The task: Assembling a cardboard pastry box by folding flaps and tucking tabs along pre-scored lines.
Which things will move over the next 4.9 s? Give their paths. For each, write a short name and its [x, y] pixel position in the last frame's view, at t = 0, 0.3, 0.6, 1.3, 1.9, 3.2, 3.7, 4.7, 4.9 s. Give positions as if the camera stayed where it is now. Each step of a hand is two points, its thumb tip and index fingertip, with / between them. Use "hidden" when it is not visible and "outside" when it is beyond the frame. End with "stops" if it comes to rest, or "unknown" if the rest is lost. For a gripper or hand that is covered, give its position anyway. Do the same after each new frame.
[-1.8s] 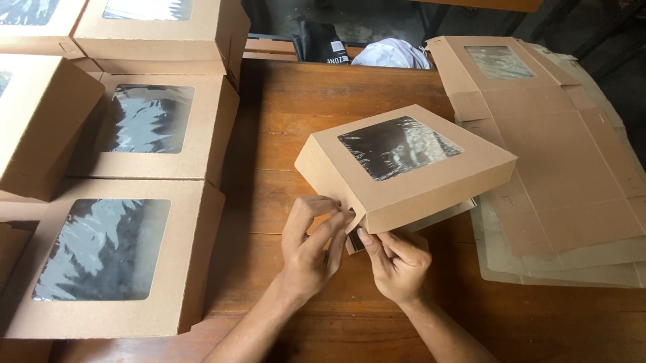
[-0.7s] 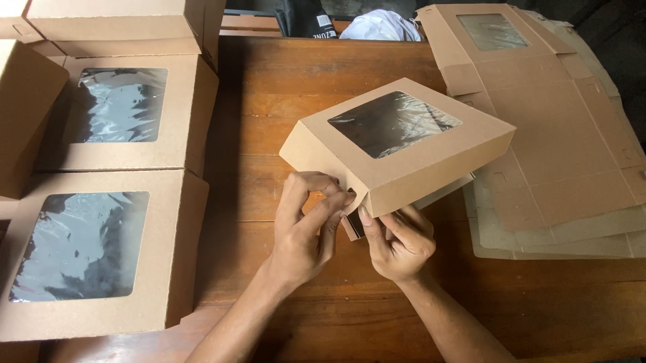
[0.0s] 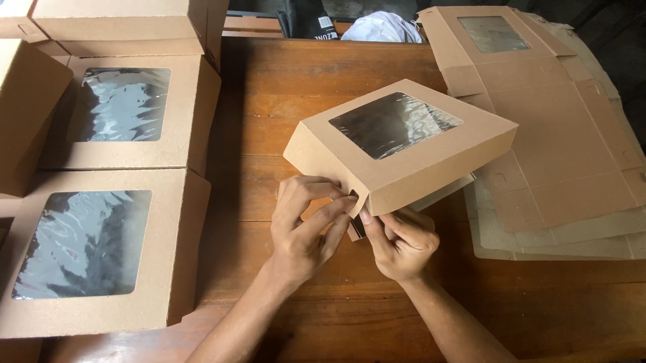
right hand: [373, 215]/[371, 205] [365, 219]/[367, 208] [368, 217]/[365, 210] [371, 217]/[377, 205] [378, 219]/[387, 204] [374, 216]/[380, 213] [374, 214]/[378, 214] stops

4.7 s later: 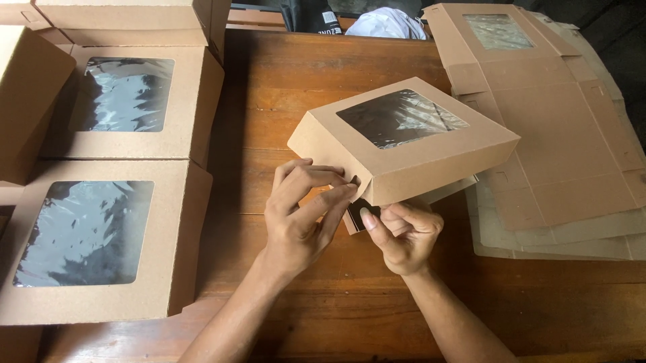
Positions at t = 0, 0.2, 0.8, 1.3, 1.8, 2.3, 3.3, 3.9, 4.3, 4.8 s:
folded cardboard pastry box with window: [401, 142] [403, 142] [406, 142] [405, 145] [404, 144] [397, 147] [349, 162] [354, 160] [359, 150] [357, 148]
left hand: [352, 193]/[356, 193] [355, 194]/[357, 195] [355, 198]/[360, 195] [358, 202]/[361, 200] [360, 203]/[368, 196] [338, 189]/[337, 188] [255, 169]/[260, 178] [264, 170]/[266, 188] [272, 157]/[257, 125] [263, 162]/[264, 127]
right hand: [370, 217]/[375, 213] [372, 216]/[377, 210] [372, 214]/[378, 202] [374, 213]/[379, 197] [373, 214]/[377, 196] [370, 240]/[357, 207] [446, 171]/[433, 159] [475, 163]/[429, 146] [500, 179]/[449, 145] [488, 152]/[448, 143]

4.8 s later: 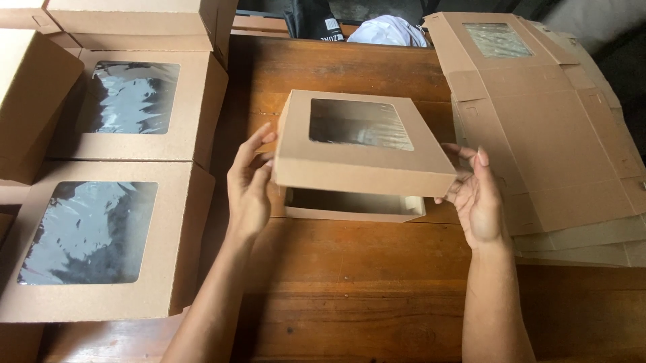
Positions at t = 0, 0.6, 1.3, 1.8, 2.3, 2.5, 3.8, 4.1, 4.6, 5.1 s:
folded cardboard pastry box with window: [358, 151] [360, 155] [359, 138] [351, 113] [350, 111] [350, 116] [352, 131] stops
left hand: [266, 164]/[268, 129] [311, 179]/[283, 158] [299, 168]/[285, 160] [298, 161]/[280, 146] [291, 157]/[276, 146] [289, 156]/[277, 141] [286, 175]/[286, 139] [295, 173]/[284, 136] [290, 172]/[287, 138] [295, 172]/[289, 137]
right hand: [486, 156]/[448, 147] [422, 191]/[432, 165] [425, 177]/[436, 153] [417, 176]/[431, 148] [417, 167]/[431, 131] [398, 186]/[408, 146] [404, 188]/[418, 152] [402, 184]/[410, 153] [405, 180]/[420, 154] [394, 183]/[415, 159]

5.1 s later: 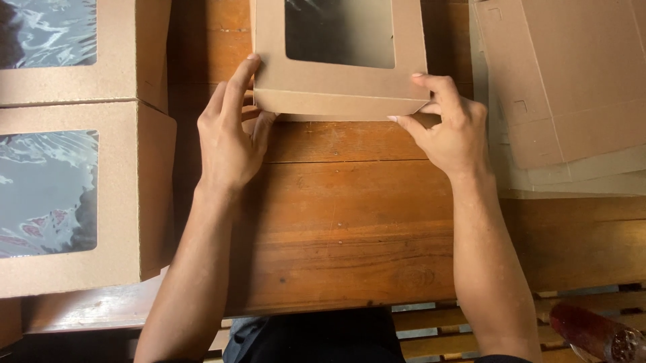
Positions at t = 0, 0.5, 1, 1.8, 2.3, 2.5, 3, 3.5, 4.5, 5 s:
folded cardboard pastry box with window: [339, 50] [340, 53] [338, 55] [334, 70] [330, 77] [321, 80] [173, 93] [45, 89] hidden hidden
left hand: [269, 109]/[254, 60] [257, 116]/[262, 65] [273, 125]/[262, 81] [251, 91]/[246, 90] [278, 109]/[219, 87] [301, 112]/[209, 98] [100, 192]/[95, 168] outside unknown
right hand: [392, 116]/[419, 83] [393, 117]/[419, 83] [388, 122]/[411, 85] [417, 92]/[417, 89] [421, 88]/[439, 52] [414, 89]/[422, 59] [415, 80]/[438, 50] [401, 83]/[420, 90] unknown

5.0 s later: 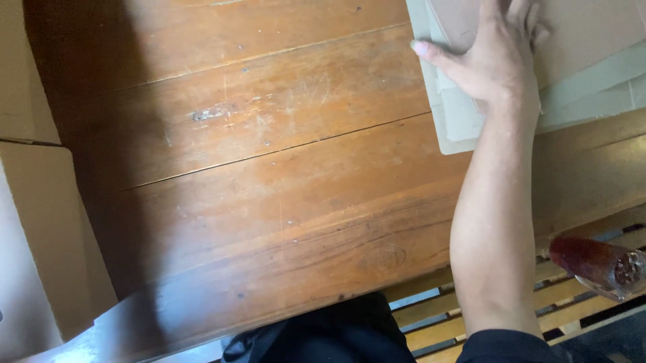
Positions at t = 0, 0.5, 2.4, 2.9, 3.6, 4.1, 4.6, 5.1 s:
flat cardboard box blank: [565, 30] [568, 25] hidden hidden [337, 58] [257, 62] [221, 51] [193, 25]
right hand: [414, 46]/outside [438, 26]/[481, 0] unknown

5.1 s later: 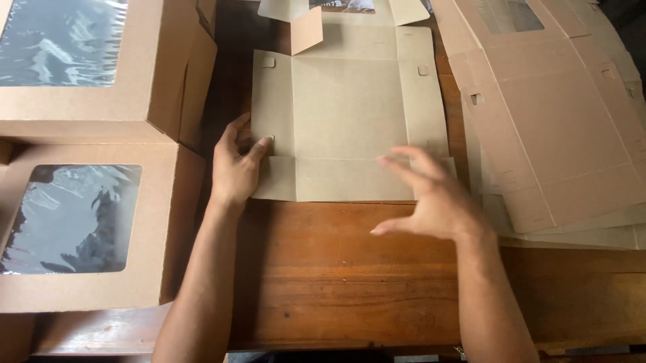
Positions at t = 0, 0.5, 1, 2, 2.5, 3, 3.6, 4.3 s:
flat cardboard box blank: [348, 106] [345, 114] [351, 121] [356, 141] [356, 137] [358, 125] [368, 126] [361, 134]
left hand: [267, 139]/[248, 114] [263, 146]/[257, 124] [293, 139]/[282, 132] [310, 158]/[285, 140] [295, 145]/[274, 118] [336, 168]/[326, 147] [351, 173]/[328, 170] [348, 174]/[354, 167]
right hand: [375, 233]/[381, 164] [380, 207]/[380, 175] [385, 186]/[390, 173] [417, 180]/[429, 146] [423, 146]/[451, 125] [388, 172]/[395, 144] [368, 174]/[366, 150] [364, 166]/[357, 155]

